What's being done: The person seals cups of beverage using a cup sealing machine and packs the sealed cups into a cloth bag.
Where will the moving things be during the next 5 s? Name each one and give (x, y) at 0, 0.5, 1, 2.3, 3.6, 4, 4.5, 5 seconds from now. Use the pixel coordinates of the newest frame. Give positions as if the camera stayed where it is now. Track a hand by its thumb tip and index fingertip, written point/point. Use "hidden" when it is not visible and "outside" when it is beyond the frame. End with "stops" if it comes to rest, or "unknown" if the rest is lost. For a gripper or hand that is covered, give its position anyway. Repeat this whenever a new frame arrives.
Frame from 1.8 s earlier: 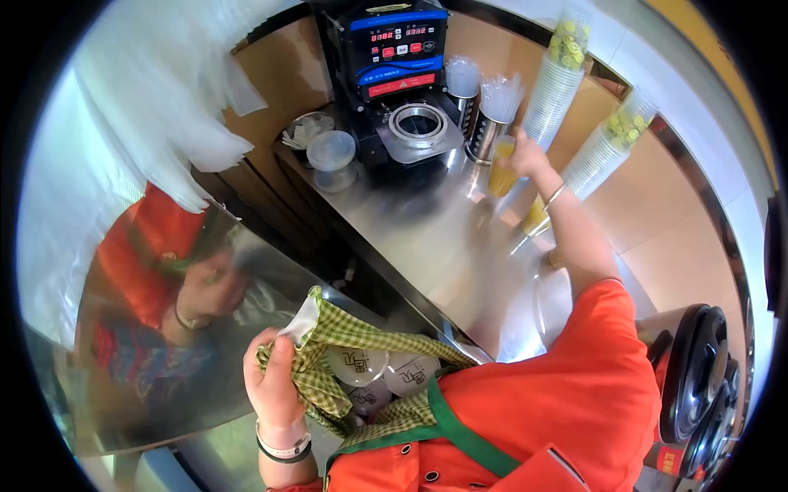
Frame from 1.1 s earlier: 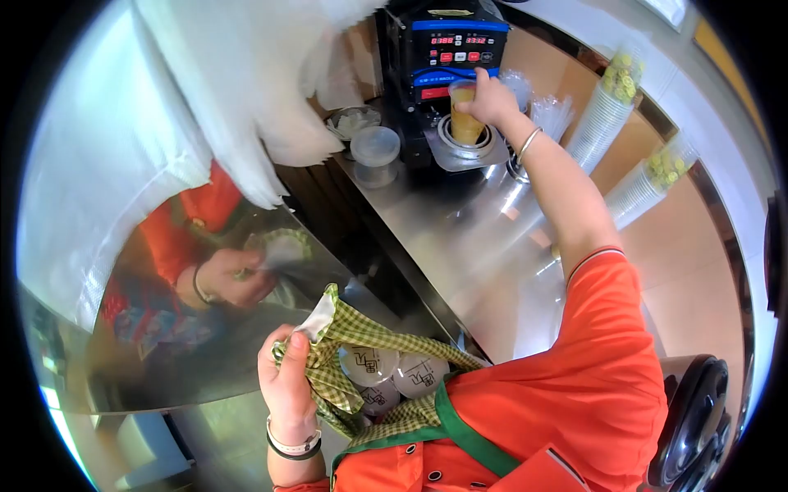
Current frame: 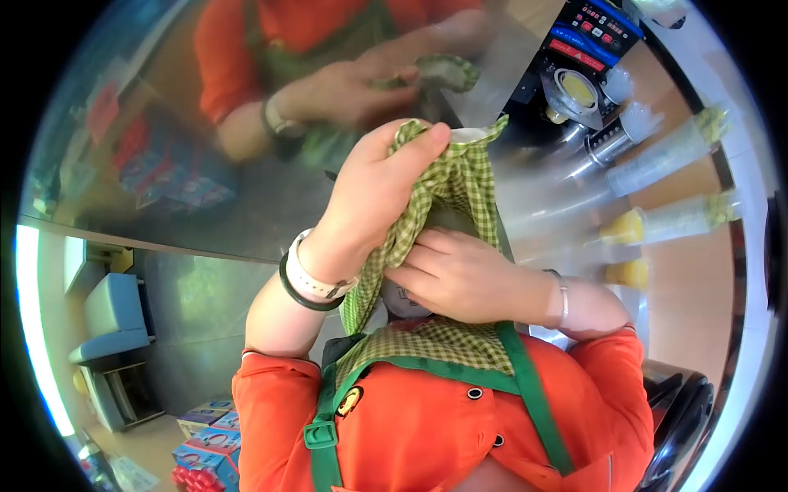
green checkered cloth bag: (443, 203) (422, 216) (442, 198) (451, 225) (488, 202) (446, 205) (476, 200) (470, 194)
left hand: (439, 125)/(449, 142) (438, 138)/(445, 153) (442, 179)/(423, 138) (433, 236)/(447, 189) (494, 217)/(496, 186) (455, 172)/(465, 157) (459, 174)/(469, 161) (454, 168)/(461, 155)
right hand: (421, 289)/(404, 274) (448, 251)/(462, 190) (422, 220)/(409, 181) (464, 152)/(449, 152) (505, 90)/(475, 95) (483, 293)/(475, 263) (510, 236)/(526, 182) (582, 143)/(593, 124)

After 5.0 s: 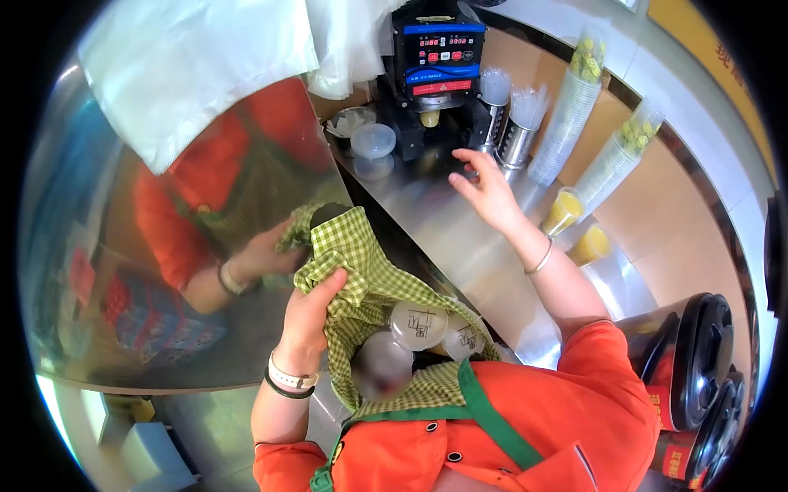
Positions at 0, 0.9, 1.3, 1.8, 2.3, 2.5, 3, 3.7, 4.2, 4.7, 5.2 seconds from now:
plastic cup of yellow drink: (430, 117) (430, 117) (443, 119) (467, 96) (405, 320) (360, 358) (340, 360) (331, 355) stops
plastic cup of yellow drink: (563, 212) (563, 212) (563, 212) (563, 212) (563, 212) (563, 212) (563, 212) (556, 205) (480, 93) (448, 117) (434, 125)
green checkered cloth bag: (363, 283) (352, 282) (345, 284) (343, 284) (331, 300) (312, 308) (316, 314) (327, 316) (321, 308) stops
left hand: (339, 272)/(345, 256) (312, 278)/(308, 264) (308, 279)/(307, 267) (310, 280)/(307, 268) (309, 277)/(315, 261) (291, 288)/(302, 273) (291, 304)/(293, 285) (277, 305)/(274, 289) (276, 303)/(270, 288) (276, 313)/(267, 300) (277, 308)/(271, 293)
right hand: (452, 181)/(457, 155) (445, 122)/(460, 102) (436, 123)/(458, 98) (463, 90)/(484, 55) (399, 361)/(360, 255) (357, 393)/(305, 348) (380, 350)/(360, 323) (553, 195)/(580, 177) (476, 77)/(504, 54) (440, 122)/(464, 96) (455, 216)/(459, 191)

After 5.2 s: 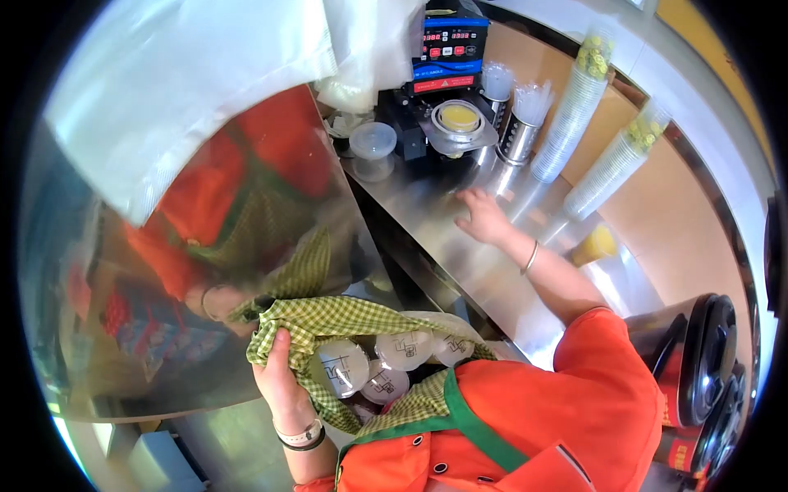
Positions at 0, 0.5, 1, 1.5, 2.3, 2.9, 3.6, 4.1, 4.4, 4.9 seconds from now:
plastic cup of yellow drink: (340, 368) (342, 368) (339, 368) (342, 367) (346, 377) (356, 373) (343, 381) (345, 382) (345, 382) (345, 374)
green checkered cloth bag: (323, 330) (335, 330) (319, 330) (328, 329) (335, 324) (346, 330) (353, 331) (356, 334) (357, 336) (357, 328)
left hand: (280, 330)/(272, 314) (281, 330)/(274, 311) (290, 327)/(283, 310) (289, 326)/(284, 311) (328, 340)/(326, 320) (350, 340)/(350, 322) (338, 343)/(339, 328) unknown
right hand: (460, 218)/(463, 192) (541, 235)/(553, 222) (493, 281)/(517, 250) (469, 290)/(462, 274) (372, 324)/(345, 306) (376, 327)/(352, 308) (379, 325)/(357, 285) unknown

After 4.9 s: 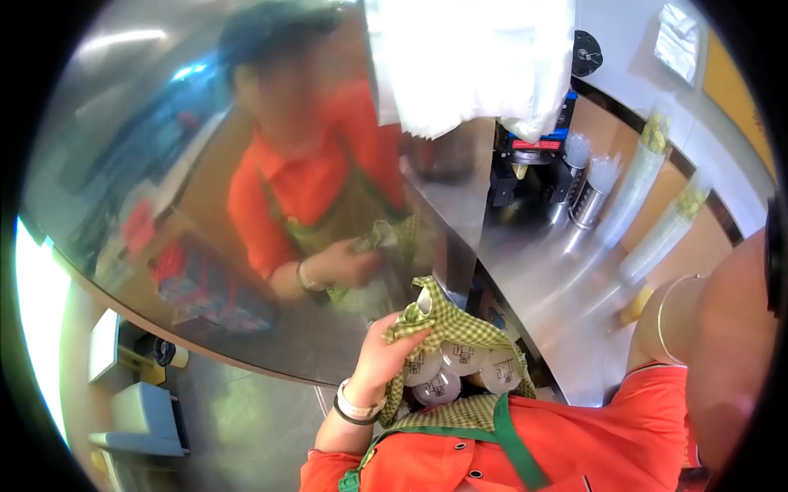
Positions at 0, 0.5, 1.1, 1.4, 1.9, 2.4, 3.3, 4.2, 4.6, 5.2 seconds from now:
plastic cup of yellow drink: (420, 365) (425, 364) (434, 360) (437, 359) (440, 361) (435, 357) hidden hidden hidden hidden
plastic cup of yellow drink: (520, 170) (520, 170) (520, 170) (520, 170) (531, 175) (562, 147) (403, 425) (413, 410) (425, 403) (427, 409)
plastic cup of yellow drink: (635, 307) (635, 307) (635, 307) (635, 307) (635, 307) (635, 307) (635, 307) (637, 310) (620, 243) (548, 161)
green checkered cloth bag: (443, 326) (447, 326) (447, 327) (449, 326) (440, 325) (428, 328) (402, 369) (459, 360) (461, 349) (443, 348)
left hand: (426, 330)/(427, 319) (429, 326)/(430, 318) (425, 326)/(425, 319) (425, 326)/(424, 321) (420, 329)/(416, 322) (412, 317)/(410, 306) (399, 373)/(402, 359) (406, 385)/(408, 365) (422, 374)/(420, 357) (411, 385)/(406, 367)
right hand: (696, 237)/(755, 181) (610, 183)/(615, 137) (554, 206)/(564, 181) (547, 189)/(562, 171) (527, 183)/(549, 161) (566, 146)/(584, 111) (432, 447)/(380, 415) (637, 295)/(659, 291) (620, 226)/(644, 209) (537, 150)/(558, 124)

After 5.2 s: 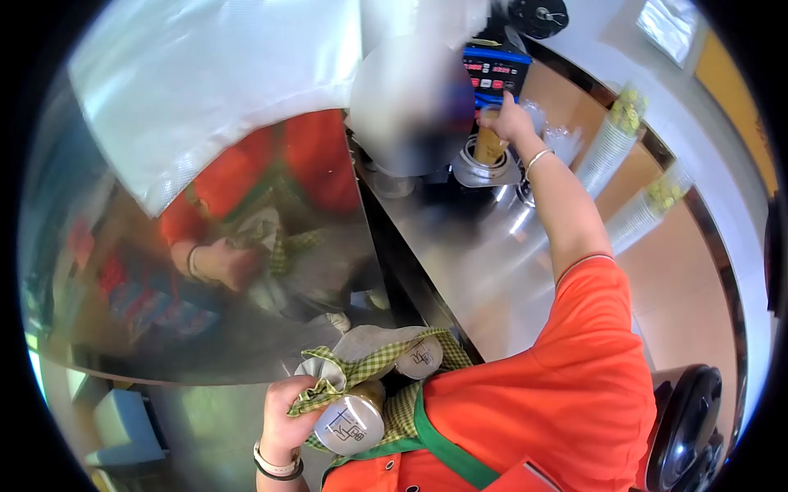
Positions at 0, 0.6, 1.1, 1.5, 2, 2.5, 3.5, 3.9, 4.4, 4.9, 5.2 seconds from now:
plastic cup of yellow drink: (351, 421) (350, 422) (326, 427) (319, 430) (320, 434) (322, 432) (320, 430) (319, 430) (324, 428) (332, 426) (340, 421)
plastic cup of yellow drink: (491, 137) (481, 151) (463, 148) stops
green checkered cloth bag: (357, 363) (353, 367) (346, 379) (350, 373) (338, 385) (343, 381) (340, 381) (342, 381) (347, 376) (343, 377) (362, 367)
left hand: (325, 404)/(318, 386) (324, 398)/(319, 390) (321, 396)/(315, 377) (319, 398)/(315, 376) (319, 401)/(316, 382) (320, 399)/(317, 378) (324, 398)/(323, 372) (326, 398)/(325, 371) (326, 396)/(325, 374) (328, 395)/(325, 373) (327, 388)/(320, 372)
right hand: (480, 122)/(508, 93) (474, 146)/(499, 115) (452, 316)/(449, 282) (415, 384)/(404, 363) outside outside outside outside outside (387, 382)/(367, 354) (401, 361)/(384, 329)

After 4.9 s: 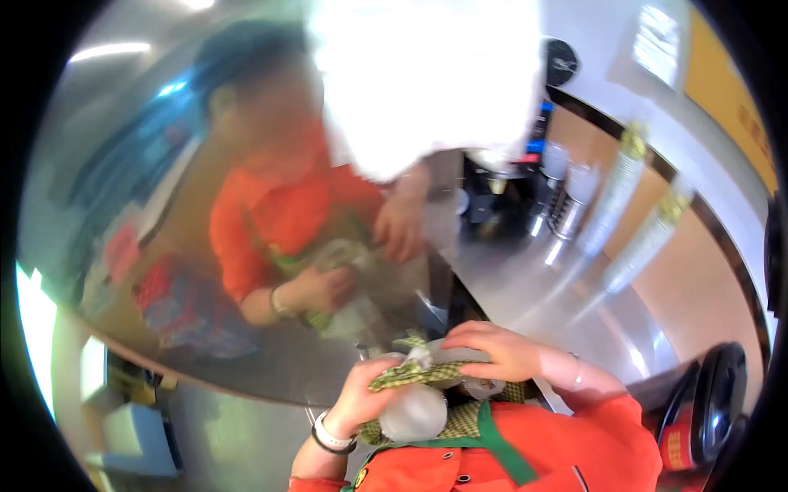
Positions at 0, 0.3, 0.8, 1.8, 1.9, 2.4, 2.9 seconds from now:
plastic cup of yellow drink: (412, 413) (416, 411) (420, 411) (422, 410) (422, 410) (426, 415) (427, 402)
green checkered cloth bag: (425, 367) (437, 362) (446, 360) (434, 360) (436, 361) (435, 363) (447, 354)
left hand: (408, 387)/(406, 367) (404, 382)/(400, 367) (405, 382)/(403, 372) (409, 377)/(399, 368) (416, 381)/(404, 370) (440, 390)/(433, 364) (429, 376)/(425, 364)
right hand: (465, 367)/(447, 344) (476, 348)/(462, 321) (493, 320)/(479, 294) (470, 359)/(460, 347) (466, 357)/(456, 349) (445, 384)/(436, 381) (490, 301)/(480, 290)

